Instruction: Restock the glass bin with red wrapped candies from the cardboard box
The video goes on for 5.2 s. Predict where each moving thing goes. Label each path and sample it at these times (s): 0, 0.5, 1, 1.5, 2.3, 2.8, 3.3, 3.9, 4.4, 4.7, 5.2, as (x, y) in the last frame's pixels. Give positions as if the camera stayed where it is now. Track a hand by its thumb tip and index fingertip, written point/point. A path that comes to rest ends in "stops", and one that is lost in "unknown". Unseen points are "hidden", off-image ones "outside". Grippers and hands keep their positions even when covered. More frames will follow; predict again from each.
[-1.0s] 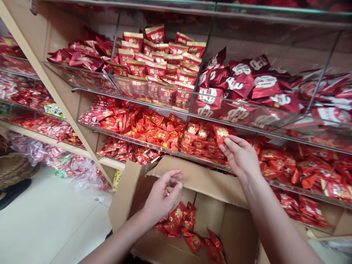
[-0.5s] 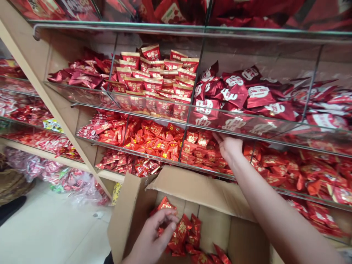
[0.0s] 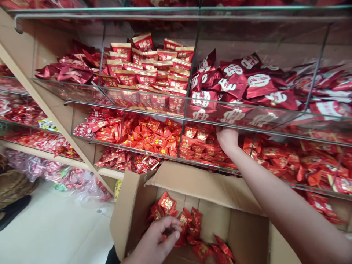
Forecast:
red candy packet with gold print: hidden hidden hidden hidden (200, 221) (204, 218) (200, 222) (197, 207) (221, 134) (214, 136) (211, 139)
left hand: (180, 234)/(183, 232) (178, 246)/(182, 241) (181, 249)/(185, 245) (167, 247)/(177, 229) (177, 241)/(183, 228) (204, 225)/(201, 216) (198, 227)/(202, 231) (199, 214)/(197, 213) (184, 173)/(187, 168) (178, 155)/(183, 145) (208, 138)/(213, 128)
right hand: (218, 123)/(216, 121) (220, 122)/(217, 117) (218, 128)/(220, 122) (191, 244)/(183, 234) (203, 226)/(199, 216) (206, 224)/(203, 219) (201, 229)/(201, 230) (199, 220)/(194, 215) (223, 136)/(228, 135) (217, 137)/(224, 141) (213, 142)/(211, 132)

